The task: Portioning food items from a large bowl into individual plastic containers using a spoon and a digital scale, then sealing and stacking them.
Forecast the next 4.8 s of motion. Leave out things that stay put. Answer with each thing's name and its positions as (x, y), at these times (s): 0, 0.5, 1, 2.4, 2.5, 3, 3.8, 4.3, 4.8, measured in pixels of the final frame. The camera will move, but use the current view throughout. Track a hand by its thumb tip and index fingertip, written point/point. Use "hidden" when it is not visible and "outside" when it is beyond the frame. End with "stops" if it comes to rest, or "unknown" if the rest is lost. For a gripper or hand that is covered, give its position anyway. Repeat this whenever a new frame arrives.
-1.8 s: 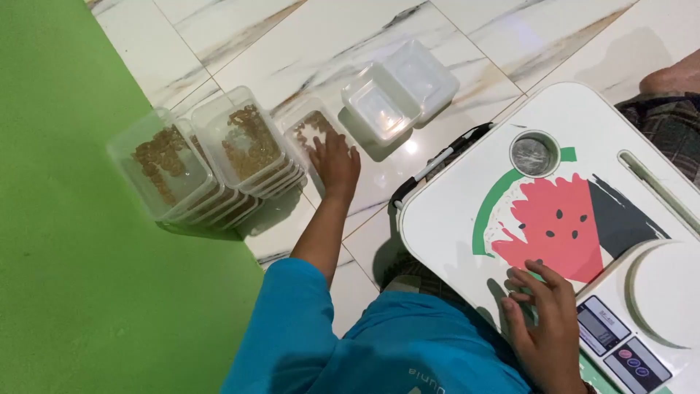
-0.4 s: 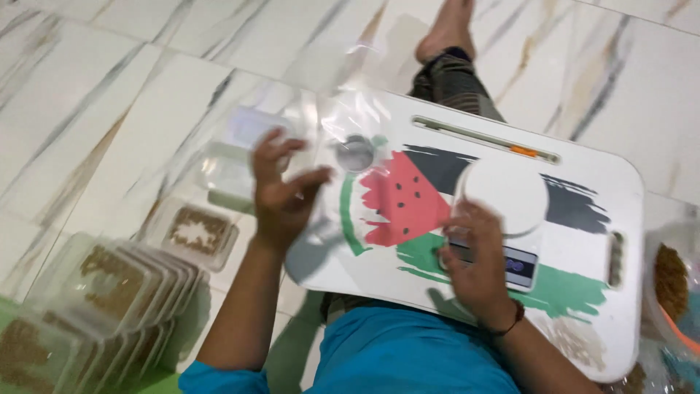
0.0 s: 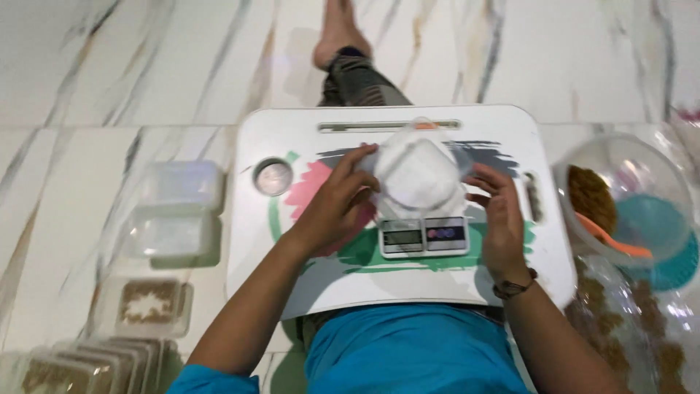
clear rectangular plastic container: (419, 170) (425, 169) (463, 187) (463, 187) (463, 187) (459, 188) (431, 175) (430, 176) (411, 177)
orange plastic spoon: (607, 238) (607, 238) (569, 223) (586, 190) (597, 185) (599, 180) (588, 181) (466, 160) (466, 144)
left hand: (371, 191)/(377, 191) (346, 177)/(358, 173) (338, 172)/(345, 147) (368, 199)/(364, 157) (381, 207)/(365, 159) (380, 186)/(378, 164) (393, 209)/(378, 194) (396, 216)/(376, 161) (393, 221)/(368, 161)
right hand: (502, 196)/(478, 168) (545, 184)/(545, 167) (576, 225)/(583, 229) (604, 212)/(592, 205) (616, 214)/(603, 213) (618, 208)/(609, 208) (614, 210)/(592, 205) (504, 183)/(479, 166) (494, 172)/(485, 144)

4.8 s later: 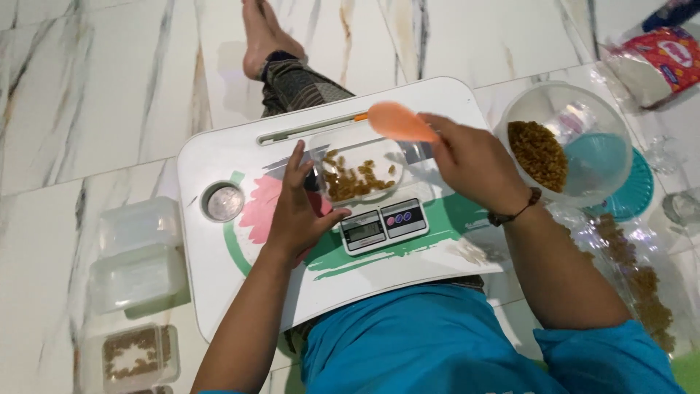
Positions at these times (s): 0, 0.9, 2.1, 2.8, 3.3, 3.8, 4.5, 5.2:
clear rectangular plastic container: (359, 167) (374, 167) (368, 165) stops
orange plastic spoon: (402, 124) hidden (537, 108) (404, 141) (458, 113) (560, 108) (529, 179) (527, 147)
left hand: (355, 214)/(315, 161) (352, 211)/(308, 156) (282, 180)/(274, 150) (285, 179)/(285, 150) stops
right hand: (437, 145)/(424, 119) (530, 186)/(532, 191) (564, 138)/(553, 124) (443, 161)/(426, 141) (490, 138)/(484, 114) (577, 143)/(578, 122) (534, 176)/(531, 154) (544, 170)/(532, 167)

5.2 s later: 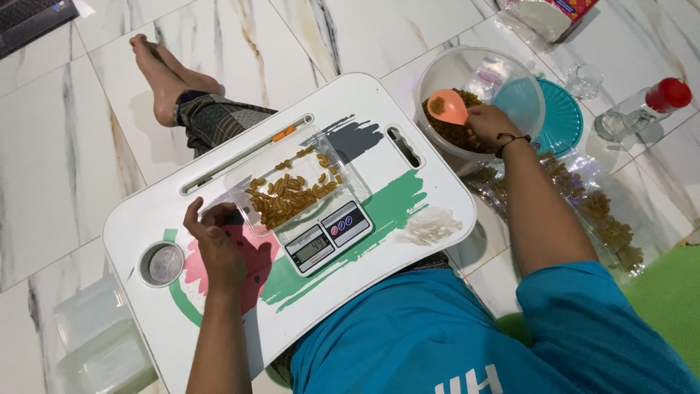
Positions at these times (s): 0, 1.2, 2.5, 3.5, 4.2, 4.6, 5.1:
clear rectangular plastic container: (291, 186) (291, 186) (291, 186) (270, 195) (240, 275) stops
orange plastic spoon: (450, 108) (316, 141) (455, 106) hidden hidden hidden hidden
left hand: (208, 231)/(203, 199) (206, 233)/(200, 201) (205, 234)/(200, 201) (188, 241)/(181, 208) (139, 322)/(127, 326) (159, 331)/(135, 332) (159, 303)/(133, 295)
right hand: (472, 125)/(462, 126) (353, 145)/(339, 136) (472, 109)/(477, 108) (312, 168)/(306, 153) (250, 264)/(248, 235) (273, 239)/(262, 214) (279, 236)/(271, 211)

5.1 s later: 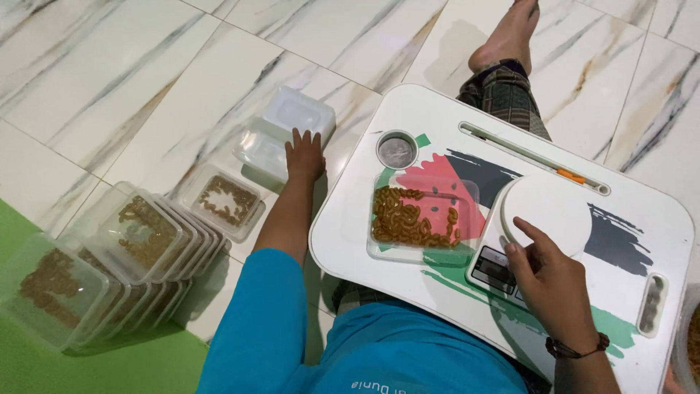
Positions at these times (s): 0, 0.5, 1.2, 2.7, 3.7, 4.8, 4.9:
clear rectangular plastic container: (423, 218) (423, 218) (423, 218) (433, 224) (429, 229) (537, 215) (550, 214)
clear plastic lid: (300, 114) (301, 116) (305, 108) (441, 215) (435, 222) (544, 210) (557, 208)
left hand: (320, 158)/(315, 135) (313, 151)/(317, 153) (314, 113)/(313, 107) (396, 189)/(395, 169) (392, 186)/(391, 182) (401, 202)/(402, 192) (403, 207)/(404, 200)
right hand: (510, 248)/(517, 223) (516, 252)/(523, 226) (531, 258)/(538, 236) (469, 263)/(482, 233) (480, 260)/(470, 237) (604, 263)/(601, 227) (614, 263)/(609, 231)

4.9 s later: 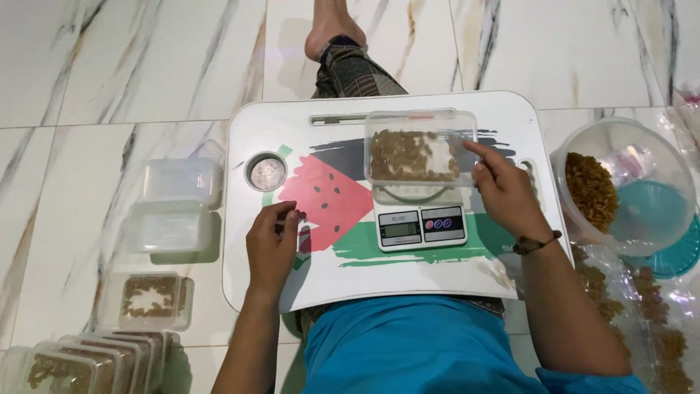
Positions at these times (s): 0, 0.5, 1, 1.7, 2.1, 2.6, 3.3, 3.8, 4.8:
clear rectangular plastic container: (420, 152) (426, 154) (419, 155) (260, 193) (7, 342) (26, 389) stops
clear plastic lid: (420, 146) (426, 148) (419, 150) (252, 187) outside (17, 389) stops
small lidded container of raisins: (151, 298) (151, 298) (151, 298) (151, 298) (151, 298) (151, 298) (151, 298) (152, 288) (165, 284)
left hand: (293, 213)/(294, 205) (300, 212)/(301, 208) (300, 212)/(303, 207) (231, 232)/(195, 212) (66, 344)/outside (76, 380)/outside (119, 334)/(105, 361) (188, 291)/(186, 283) (192, 294)/(188, 289)
right hand: (482, 168)/(466, 144) (499, 159)/(492, 137) (473, 167)/(468, 154) (439, 187)/(425, 171) (473, 162)/(461, 154) (473, 152)/(466, 143) (476, 154)/(463, 149) (453, 194)/(439, 187) (436, 202)/(422, 196)

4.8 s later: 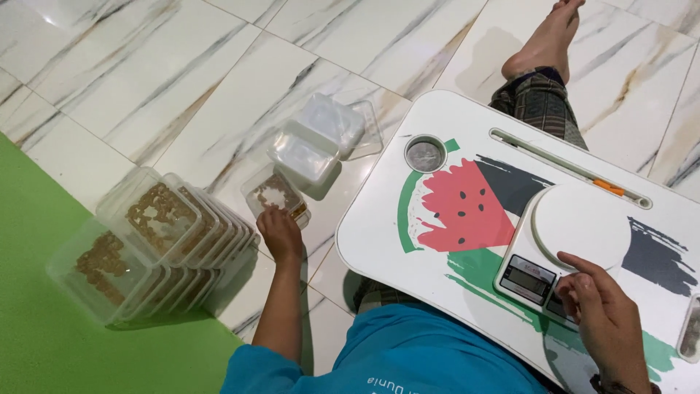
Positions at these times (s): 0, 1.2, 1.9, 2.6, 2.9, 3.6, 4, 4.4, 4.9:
orange plastic spoon: hidden hidden hidden hidden hidden outside outside (693, 357) outside
clear rectangular plastic container: (303, 155) (303, 155) (307, 149) (324, 102) (551, 226) (574, 222) (568, 225) stops
small lidded container of raisins: (275, 196) (261, 192) (253, 193) (253, 193) (253, 193) (253, 193) (253, 193) hidden hidden
left hand: (287, 216)/(286, 210) (288, 212)/(284, 208) (326, 176)/(328, 178) (320, 139)/(330, 125) (484, 205)/(500, 212) (520, 187)/(551, 180) (497, 178)/(510, 157) (499, 183)/(505, 163) (499, 186)/(504, 166)
right hand: (583, 276)/(564, 260) (591, 275)/(572, 262) (592, 277)/(572, 261) (588, 273)/(567, 256) (663, 280)/(674, 241) (637, 279)/(638, 256) outside (687, 355)/outside outside

